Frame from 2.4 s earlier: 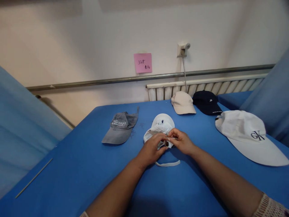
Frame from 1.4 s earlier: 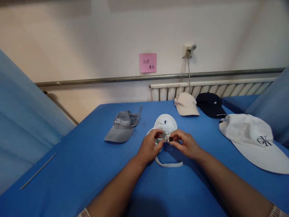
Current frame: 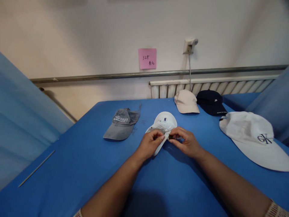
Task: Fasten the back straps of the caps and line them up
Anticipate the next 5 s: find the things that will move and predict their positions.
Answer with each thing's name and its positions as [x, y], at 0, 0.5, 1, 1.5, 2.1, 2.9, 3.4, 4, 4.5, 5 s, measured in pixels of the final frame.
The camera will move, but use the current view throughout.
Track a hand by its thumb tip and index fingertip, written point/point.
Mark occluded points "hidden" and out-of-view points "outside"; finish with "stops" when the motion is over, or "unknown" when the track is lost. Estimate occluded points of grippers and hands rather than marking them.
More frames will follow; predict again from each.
left hand: [166, 137]/[164, 140] [163, 139]/[164, 144] [163, 140]/[163, 145] [164, 140]/[164, 144] [165, 141]/[164, 145] [165, 142]/[165, 144] [164, 143]/[165, 145] [165, 142]/[165, 145] stops
right hand: [171, 141]/[169, 136] [171, 143]/[168, 139] [171, 144]/[169, 141] [171, 144]/[169, 141] [171, 144]/[169, 141] [172, 146]/[169, 143] [170, 147]/[168, 144] [170, 146]/[168, 143] [170, 146]/[167, 143] [170, 145]/[169, 141]

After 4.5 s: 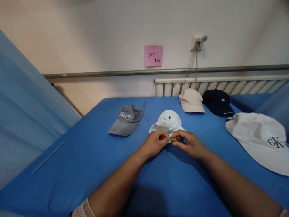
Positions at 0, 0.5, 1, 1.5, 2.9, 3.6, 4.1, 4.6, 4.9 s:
white cap with small dark logo: [168, 125] [168, 125] [167, 125] [167, 125] [168, 126] [169, 131] stops
left hand: [169, 139]/[169, 142] [171, 139]/[170, 142] [171, 141]/[170, 139] [171, 142]/[171, 138] [174, 147]/[174, 145] [164, 140]/[167, 139] [164, 147]/[164, 146] [166, 143]/[165, 138] [162, 139]/[164, 138]
right hand: [173, 143]/[171, 140] [173, 142]/[172, 138] [174, 141]/[174, 137] [174, 141]/[175, 136] [180, 139]/[180, 139] [176, 142]/[176, 146] [174, 147]/[174, 145] [175, 144]/[174, 141] [176, 140]/[176, 140]

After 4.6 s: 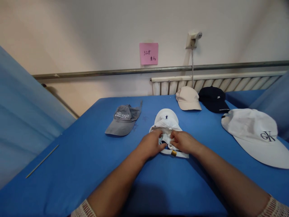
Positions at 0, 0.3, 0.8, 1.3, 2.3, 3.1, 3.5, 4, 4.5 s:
white cap with small dark logo: [166, 129] [166, 130] [167, 131] [168, 134] [169, 134] [169, 135] [163, 137] [164, 138] [165, 135]
left hand: [163, 142]/[162, 137] [159, 138]/[161, 137] [166, 145]/[165, 147] [165, 142]/[163, 131] [161, 134]/[159, 131] [165, 132]/[165, 123] [153, 130]/[156, 127] [157, 136]/[162, 134] [154, 130]/[155, 126]
right hand: [172, 142]/[171, 140] [173, 139]/[173, 138] [177, 127]/[177, 126] [174, 127]/[174, 131] [178, 125]/[177, 127] [175, 128]/[174, 129] [177, 125]/[175, 126] [171, 137]/[168, 137] [176, 128]/[175, 127]

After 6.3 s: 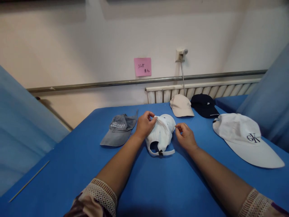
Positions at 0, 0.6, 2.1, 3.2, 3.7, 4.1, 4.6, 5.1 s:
white cap with small dark logo: [160, 133] [158, 132] [157, 129] stops
left hand: [155, 118]/[153, 117] [149, 143]/[148, 141] [155, 145]/[150, 145] [154, 151]/[155, 145] [156, 151]/[157, 147] [156, 151]/[156, 147] [158, 149]/[153, 144] [157, 148]/[150, 144]
right hand: [177, 129]/[175, 127] [170, 136]/[167, 135] [158, 150]/[157, 147] [160, 144]/[162, 144] [161, 143]/[162, 144] [161, 142]/[161, 143] [161, 144]/[163, 142] [158, 149]/[158, 146]

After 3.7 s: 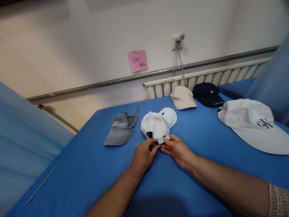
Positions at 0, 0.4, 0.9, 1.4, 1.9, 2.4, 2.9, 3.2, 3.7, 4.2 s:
white cap with small dark logo: [158, 125] [158, 124] [158, 124] [158, 124] [159, 124] [159, 123] [161, 120] stops
left hand: [158, 147]/[159, 142] [159, 147]/[159, 142] [160, 145]/[155, 140] [159, 143]/[152, 140] [160, 143]/[152, 140] [160, 139]/[155, 136] [164, 134]/[161, 135] [164, 134]/[161, 135] [163, 136]/[161, 135] [166, 136]/[162, 137]
right hand: [163, 139]/[164, 139] [163, 137]/[163, 138] [163, 139]/[165, 137] [159, 145]/[160, 142] [159, 143]/[160, 141] [159, 140]/[162, 140] [162, 135]/[164, 137] [163, 135]/[164, 137] [165, 131]/[167, 137] [165, 131]/[169, 137]

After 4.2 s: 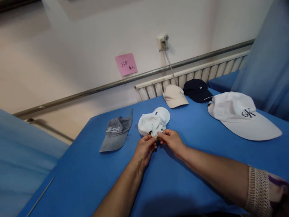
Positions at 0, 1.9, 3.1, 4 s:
white cap with small dark logo: [153, 122] [146, 131] [147, 132] [147, 134]
left hand: [159, 137]/[156, 138] [159, 145]/[162, 136] [159, 139]/[159, 134] [159, 141]/[159, 137]
right hand: [157, 133]/[161, 138] [159, 131]/[163, 131] stops

